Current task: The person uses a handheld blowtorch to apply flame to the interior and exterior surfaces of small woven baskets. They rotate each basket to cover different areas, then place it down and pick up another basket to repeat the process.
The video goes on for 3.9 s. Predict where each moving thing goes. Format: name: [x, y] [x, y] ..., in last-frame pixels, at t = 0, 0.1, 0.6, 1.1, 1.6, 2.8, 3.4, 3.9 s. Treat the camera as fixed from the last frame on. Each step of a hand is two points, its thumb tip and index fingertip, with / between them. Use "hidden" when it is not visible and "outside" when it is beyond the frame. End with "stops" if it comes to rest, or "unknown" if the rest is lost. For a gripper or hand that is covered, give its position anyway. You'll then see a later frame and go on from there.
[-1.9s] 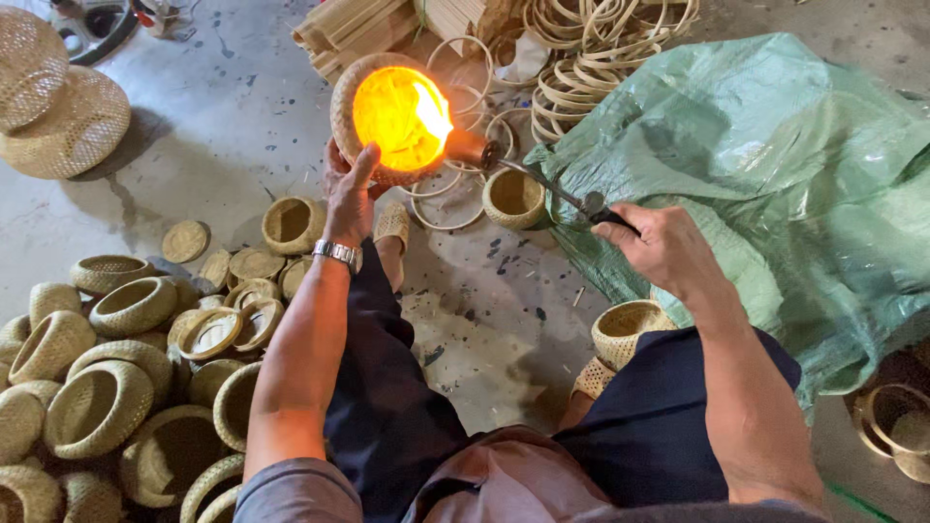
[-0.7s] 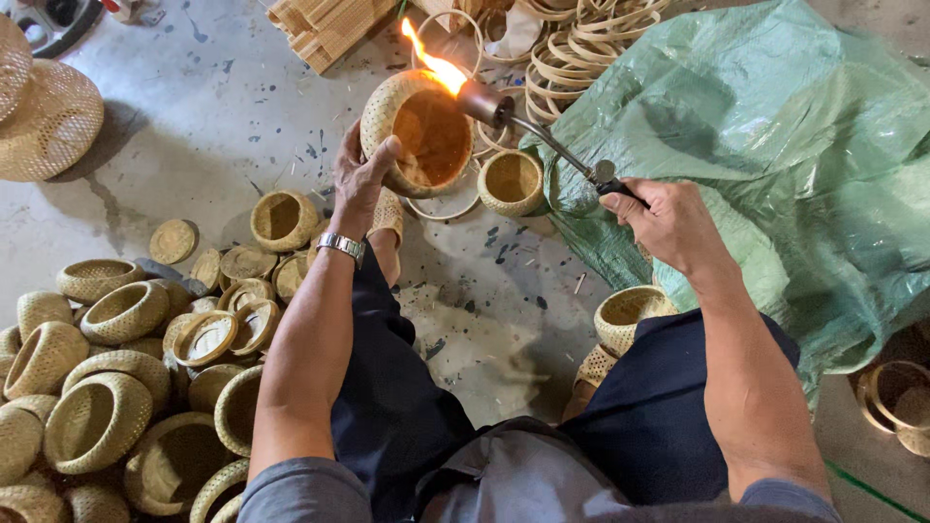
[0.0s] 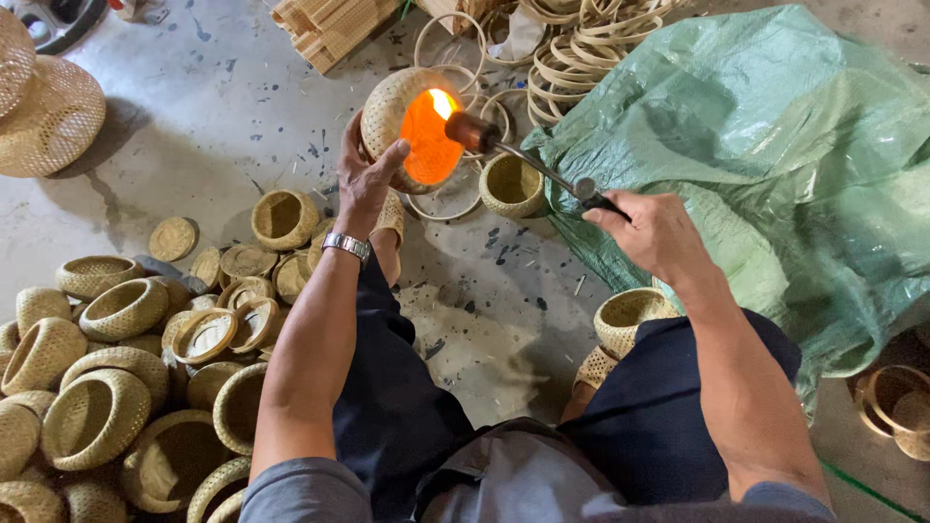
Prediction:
handheld gas blowtorch: [543, 170] [534, 163] [549, 157] [601, 84] [597, 102] [523, 167] [520, 165] [524, 159]
small round woven basket: [413, 129] [416, 125] [435, 138] [517, 150] [546, 202] [422, 117] [380, 87] [349, 94]
left hand: [405, 145]/[368, 111] [415, 148]/[369, 108] [388, 140]/[396, 152] [466, 177]/[471, 151] [444, 178]/[423, 155] [437, 167]/[376, 115] [418, 155]/[326, 98] [347, 137]/[311, 119]
right hand: [589, 215]/[598, 203] [578, 214]/[588, 205] [591, 210]/[601, 197] [591, 159]/[601, 188] [592, 182]/[620, 189] [569, 215]/[576, 197] [572, 213]/[574, 203] [574, 208]/[576, 194]

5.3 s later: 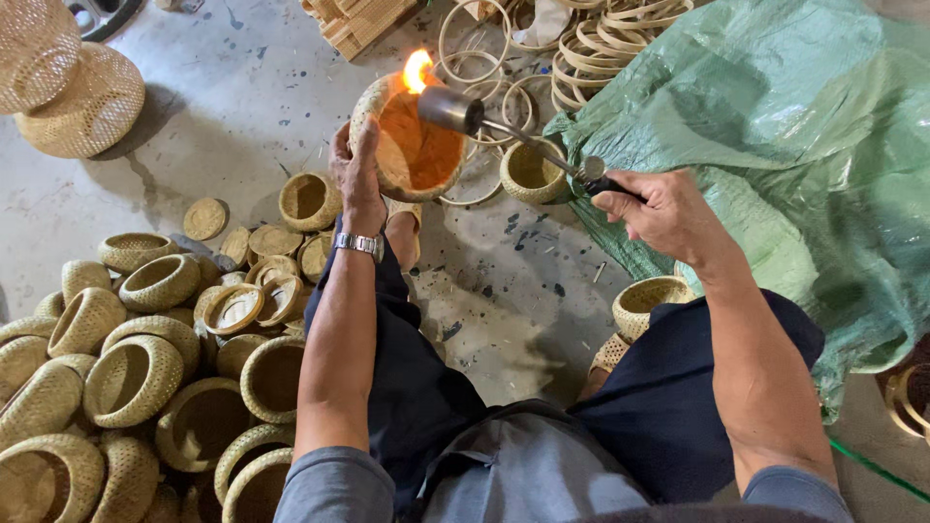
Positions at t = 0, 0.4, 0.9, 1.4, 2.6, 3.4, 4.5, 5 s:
handheld gas blowtorch: [543, 151] [526, 174] [580, 101] [549, 129] [558, 159] [556, 157] stops
small round woven basket: [408, 137] [416, 125] [436, 136] [535, 241] [400, 131] [379, 117] [370, 99] [375, 128]
left hand: [369, 125]/[360, 120] [416, 132]/[363, 99] [378, 128]/[394, 126] [501, 185]/[511, 188] [348, 110]/[351, 130] [308, 110]/[336, 95] [307, 122]/[336, 95] [318, 127]/[336, 109]
right hand: [599, 201]/[598, 181] [566, 213]/[574, 191] [612, 179]/[618, 182] [560, 206]/[594, 204] [628, 207]/[632, 225] [621, 207]/[624, 222] [602, 205]/[601, 198] [598, 200]/[605, 198]

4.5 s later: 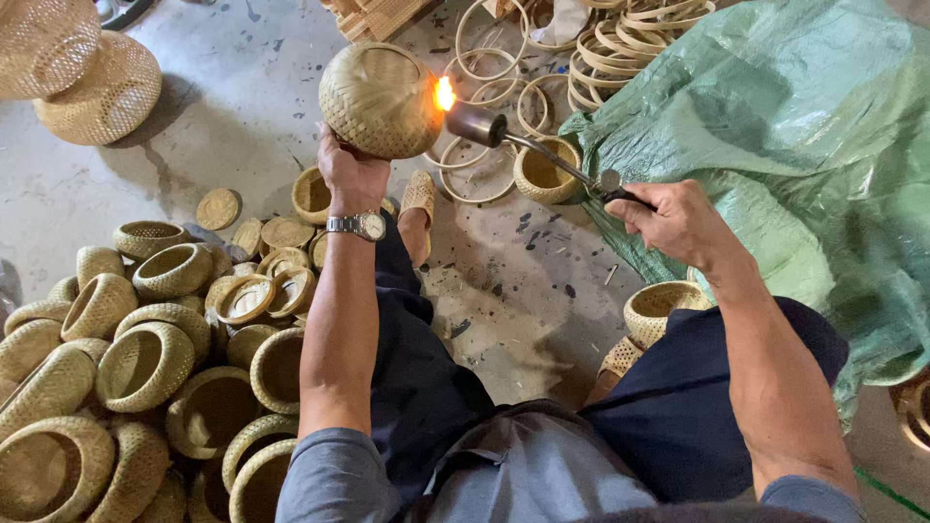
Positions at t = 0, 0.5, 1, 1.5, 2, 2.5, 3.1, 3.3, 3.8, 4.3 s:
handheld gas blowtorch: [558, 161] [561, 158] [540, 171] [550, 173] [559, 165] [574, 162] [589, 166] [584, 166] [589, 161] [559, 192]
small round woven basket: [381, 100] [385, 129] [385, 133] [396, 142] [419, 140] [427, 158] [419, 174] [412, 169] [403, 138] [423, 149]
left hand: [318, 122]/[347, 95] [329, 127]/[347, 110] [343, 122]/[360, 105] [361, 116]/[379, 106] [408, 127]/[423, 133] [412, 153]/[418, 148] [372, 145]/[378, 159] [349, 139]/[365, 141] [335, 134]/[366, 120] [382, 141]/[396, 133]
right hand: [611, 209]/[610, 202] [607, 204]/[614, 202] [596, 218]/[597, 214] [597, 215]/[602, 215] [611, 208]/[612, 210] [636, 201]/[636, 216] [654, 201]/[673, 232] [656, 202]/[672, 233] [652, 197]/[663, 225] [627, 220]/[627, 219]

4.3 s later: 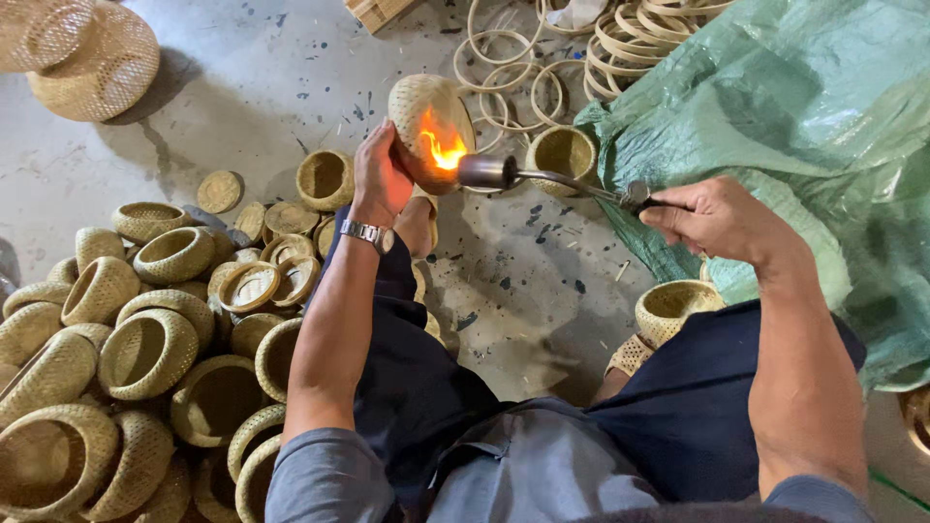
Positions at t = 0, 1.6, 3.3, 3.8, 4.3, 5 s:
handheld gas blowtorch: [574, 185] [579, 156] [529, 109] [567, 122] [606, 135] [630, 138]
small round woven basket: [432, 134] [408, 142] [59, 422] [138, 382] [72, 335] [190, 322]
left hand: [388, 124]/[404, 116] [388, 121]/[402, 110] [126, 426]/[105, 396] [199, 397]/[180, 357] [152, 366]/[127, 321] [218, 344]/[225, 335]
right hand: [646, 217]/[645, 215] [634, 197]/[633, 201] [517, 127]/[538, 131] unknown

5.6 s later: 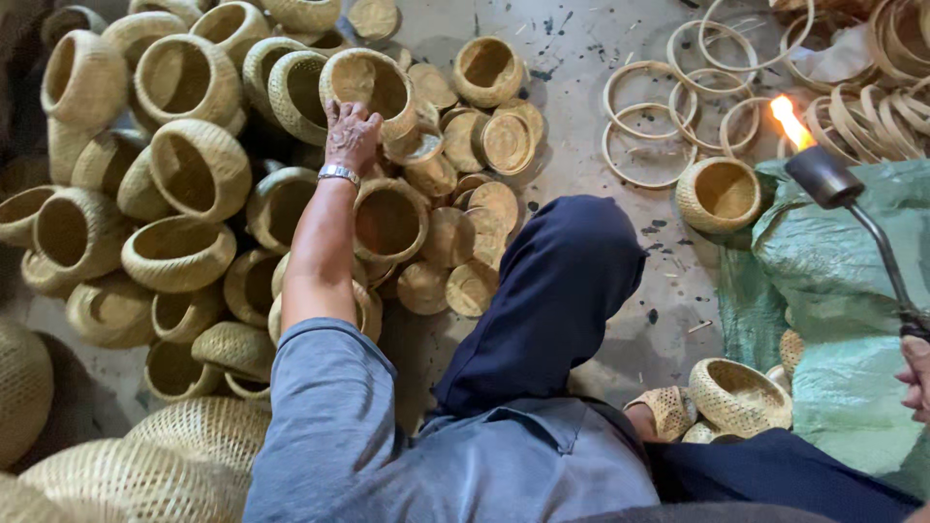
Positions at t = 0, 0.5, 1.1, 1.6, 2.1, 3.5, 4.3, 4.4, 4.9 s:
handheld gas blowtorch: [882, 247] outside outside outside outside outside [929, 172] [911, 165] outside
small round woven basket: [368, 93] [381, 58] [388, 61] stops
small round woven basket: [719, 195] [719, 195] [719, 195] [702, 174] [662, 240] outside [762, 45] [761, 48] [750, 40]
left hand: [372, 134]/[375, 125] [412, 110]/[407, 56] [670, 158]/[693, 141] [679, 219]/[692, 209] [643, 241]/[633, 219] outside [747, 31]/outside [748, 33]/outside [736, 65]/outside
right hand: [886, 341]/[883, 381] outside outside outside outside outside [929, 248]/[926, 246] [922, 249]/[915, 248] outside/[918, 248]

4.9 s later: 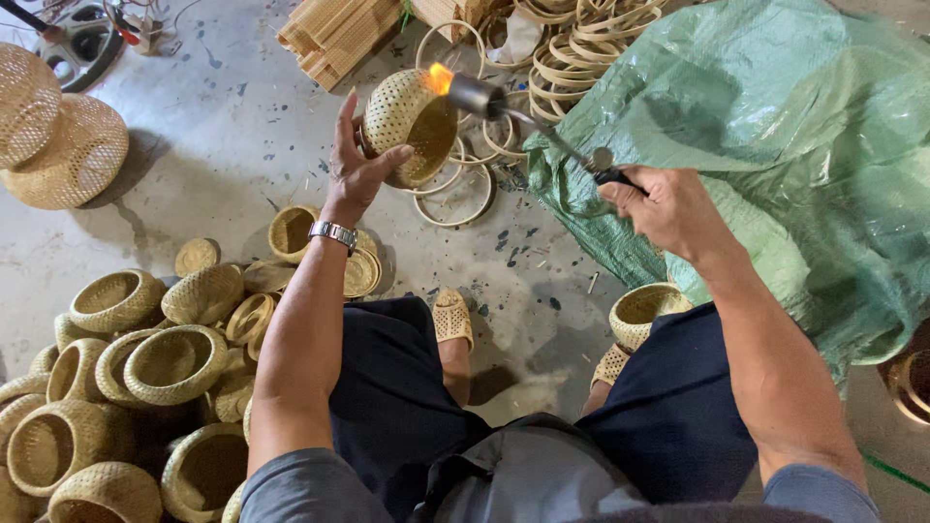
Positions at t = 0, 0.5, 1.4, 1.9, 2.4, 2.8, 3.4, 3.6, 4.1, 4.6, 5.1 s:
handheld gas blowtorch: [557, 139] [559, 149] [624, 69] [551, 112] [550, 145] [536, 140] [543, 144] [538, 157] [546, 144] [538, 145] [555, 136]
small round woven basket: [410, 128] [401, 104] [540, 144] [542, 220] [443, 120] [435, 102] [437, 84] [411, 71] [383, 75] [423, 92] [406, 99]
left hand: [408, 150]/[353, 92] [380, 134]/[356, 87] [493, 175]/[484, 136] [503, 187]/[512, 165] [418, 133]/[401, 106] [433, 143]/[391, 87] [447, 160]/[382, 67] [434, 144]/[354, 64] [390, 126]/[330, 76] [428, 136]/[366, 83] [393, 114]/[359, 91]
right hand: [603, 193]/[605, 192] [605, 197]/[610, 188] [600, 152]/[614, 169] [583, 186]/[603, 168] [608, 195]/[609, 185] [576, 197]/[583, 177] [586, 198]/[587, 191] [588, 200]/[590, 192] [593, 191]/[597, 173] [580, 195]/[581, 178] [599, 192]/[604, 179]

